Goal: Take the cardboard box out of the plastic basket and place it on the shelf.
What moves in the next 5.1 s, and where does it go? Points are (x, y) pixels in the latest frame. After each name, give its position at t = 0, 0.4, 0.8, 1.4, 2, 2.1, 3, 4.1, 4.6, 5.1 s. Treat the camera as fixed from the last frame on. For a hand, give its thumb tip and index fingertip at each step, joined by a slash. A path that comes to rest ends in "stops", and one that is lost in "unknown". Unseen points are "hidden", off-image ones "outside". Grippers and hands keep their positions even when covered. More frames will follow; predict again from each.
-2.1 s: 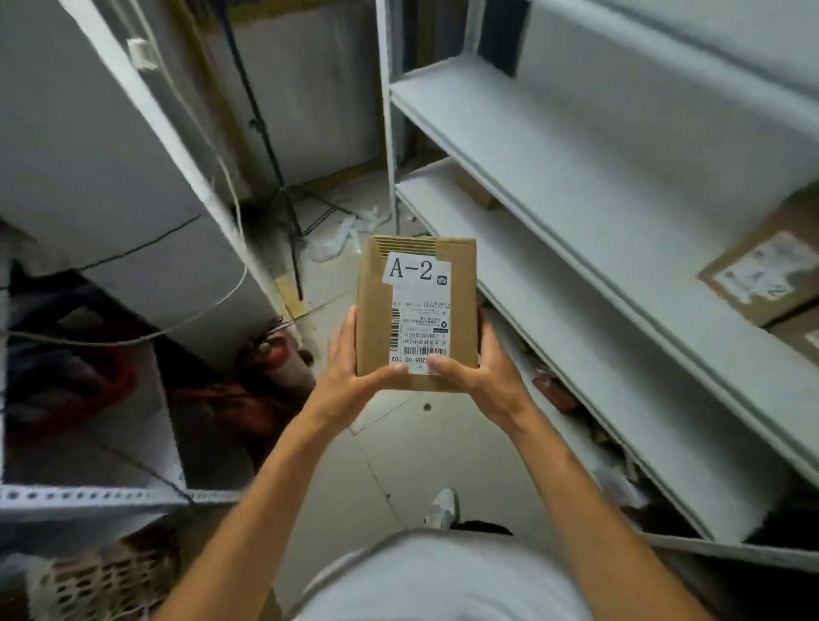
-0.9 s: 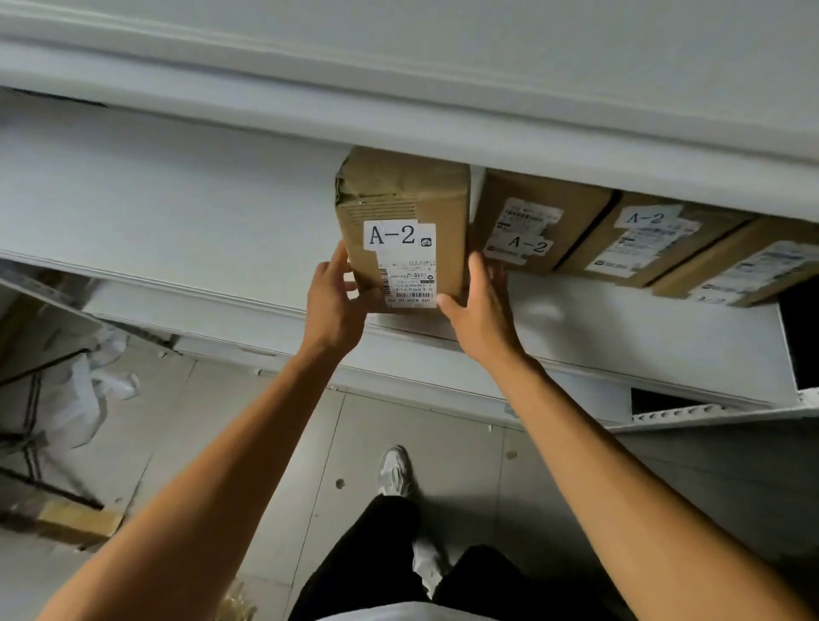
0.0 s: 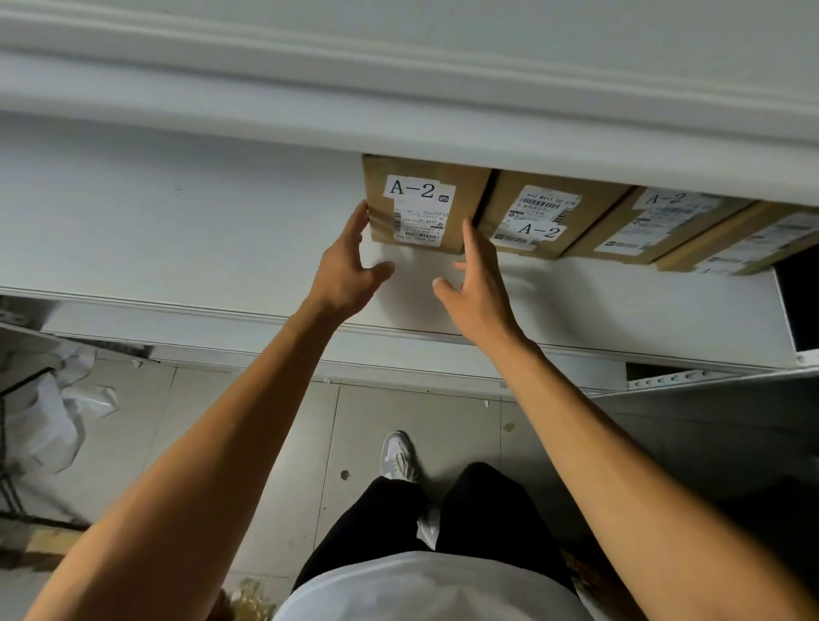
left hand: (390, 265)/(367, 200) (401, 285)/(376, 228) (368, 407)/(337, 361) outside outside outside unknown
right hand: (437, 278)/(468, 220) (452, 296)/(472, 239) (451, 370)/(447, 324) (422, 607)/(382, 558) outside outside unknown

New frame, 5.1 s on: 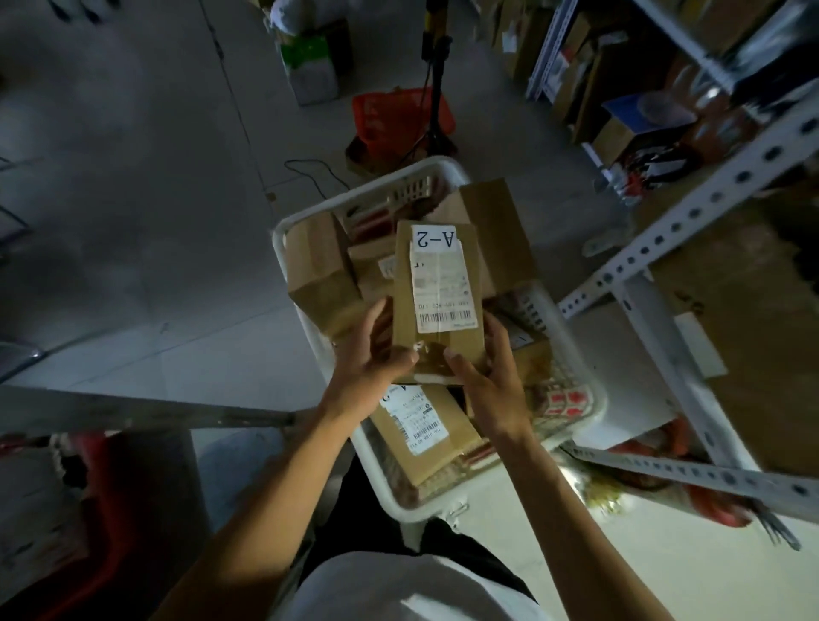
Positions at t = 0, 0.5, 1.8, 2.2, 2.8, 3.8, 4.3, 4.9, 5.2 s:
narrow taped cardboard box with A-2 label: (438, 297) (536, 433) outside outside hidden hidden hidden hidden hidden
left hand: (426, 352)/(400, 299) (506, 351)/(489, 333) outside outside outside outside outside outside outside
right hand: (447, 354)/(471, 314) (594, 509)/(590, 448) outside outside outside outside outside outside outside

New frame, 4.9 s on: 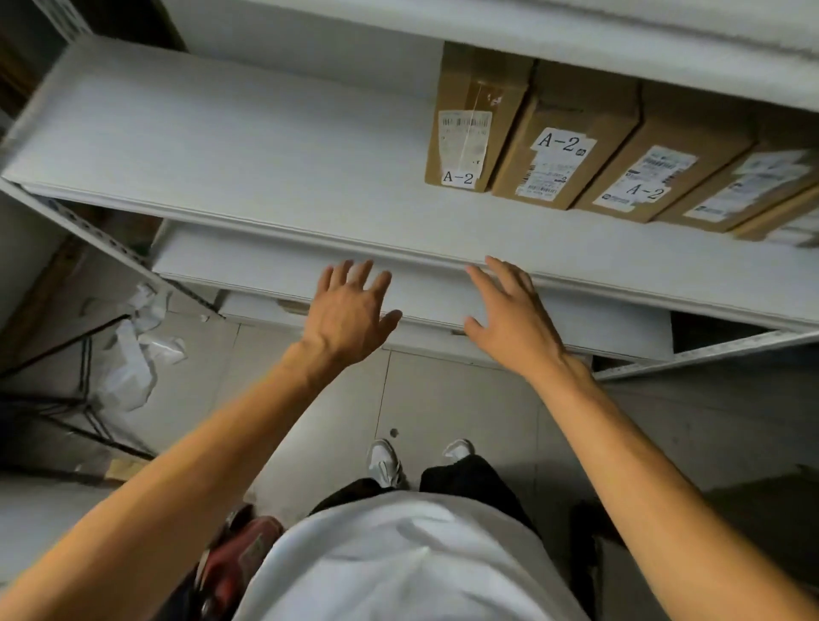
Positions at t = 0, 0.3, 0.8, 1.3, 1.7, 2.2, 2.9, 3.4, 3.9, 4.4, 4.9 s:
left hand: (399, 309)/(384, 271) (362, 334)/(327, 301) (376, 439)/(322, 424) outside outside outside outside outside outside outside outside
right hand: (466, 314)/(472, 263) (430, 331)/(440, 277) (457, 367)/(429, 317) outside outside outside unknown

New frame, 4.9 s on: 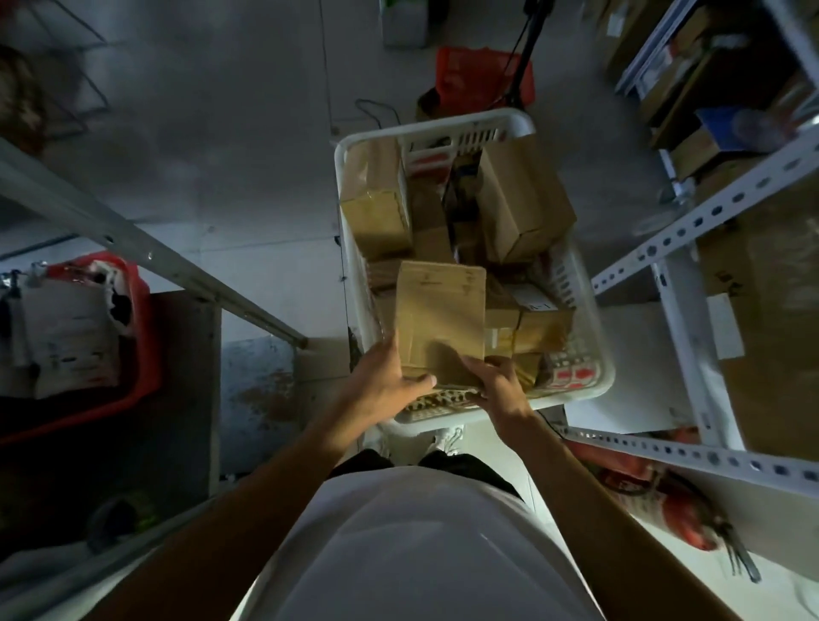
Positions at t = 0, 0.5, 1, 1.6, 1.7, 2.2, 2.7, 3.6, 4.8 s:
worn cardboard box with A-2 label and 0233 sticker: (440, 323) (443, 341) (419, 340) (434, 326) (423, 324) (412, 321) (432, 346) (434, 361) (428, 354)
left hand: (438, 378)/(414, 332) (447, 395)/(402, 313) (437, 400)/(373, 318) (459, 388)/(397, 313) (464, 379)/(384, 312) (419, 363)/(373, 304) (421, 381)/(400, 336) (402, 378)/(377, 373) (422, 417)/(406, 350)
right hand: (456, 357)/(476, 359) (439, 378)/(469, 375) (428, 369)/(467, 354) (461, 346)/(470, 329) (454, 348)/(455, 333) (439, 358)/(450, 328) (444, 409)/(461, 354) (473, 357)/(492, 355) (434, 402)/(454, 350)

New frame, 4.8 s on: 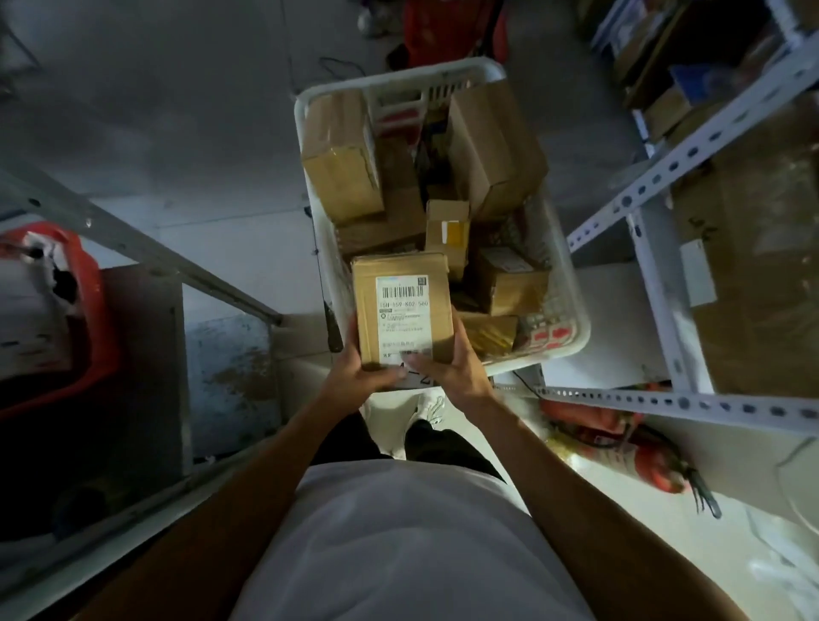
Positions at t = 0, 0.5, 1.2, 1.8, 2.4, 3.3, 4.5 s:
worn cardboard box with A-2 label and 0233 sticker: (403, 318) (462, 356) outside outside hidden outside outside
left hand: (399, 381)/(379, 313) (408, 397)/(426, 307) outside outside outside outside outside
right hand: (410, 365)/(429, 311) (436, 407)/(516, 360) outside outside unknown

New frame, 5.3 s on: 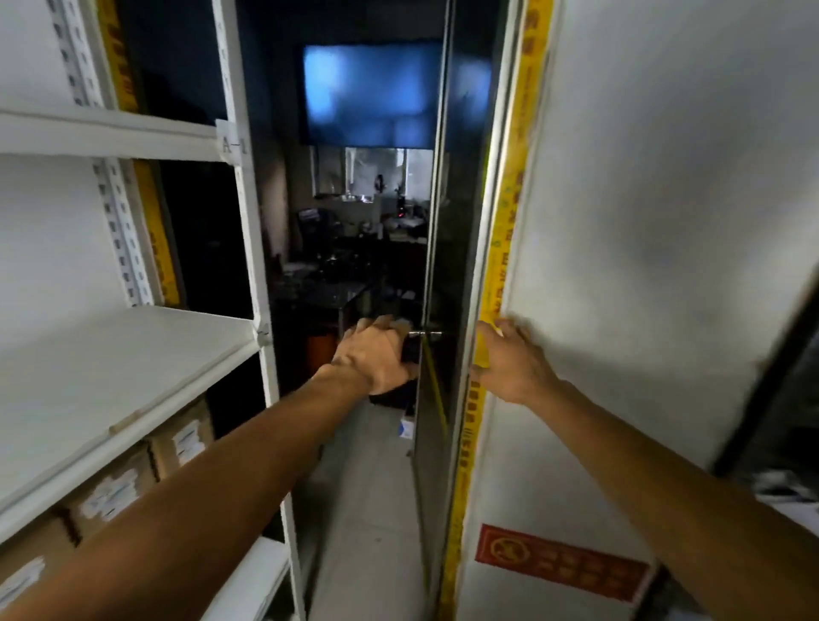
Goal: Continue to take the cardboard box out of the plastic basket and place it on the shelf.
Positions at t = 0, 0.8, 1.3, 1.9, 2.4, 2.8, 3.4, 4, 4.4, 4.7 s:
left hand: (417, 368)/(409, 326) outside outside outside outside outside outside outside outside unknown
right hand: (467, 366)/(478, 321) outside outside outside outside outside outside outside outside unknown

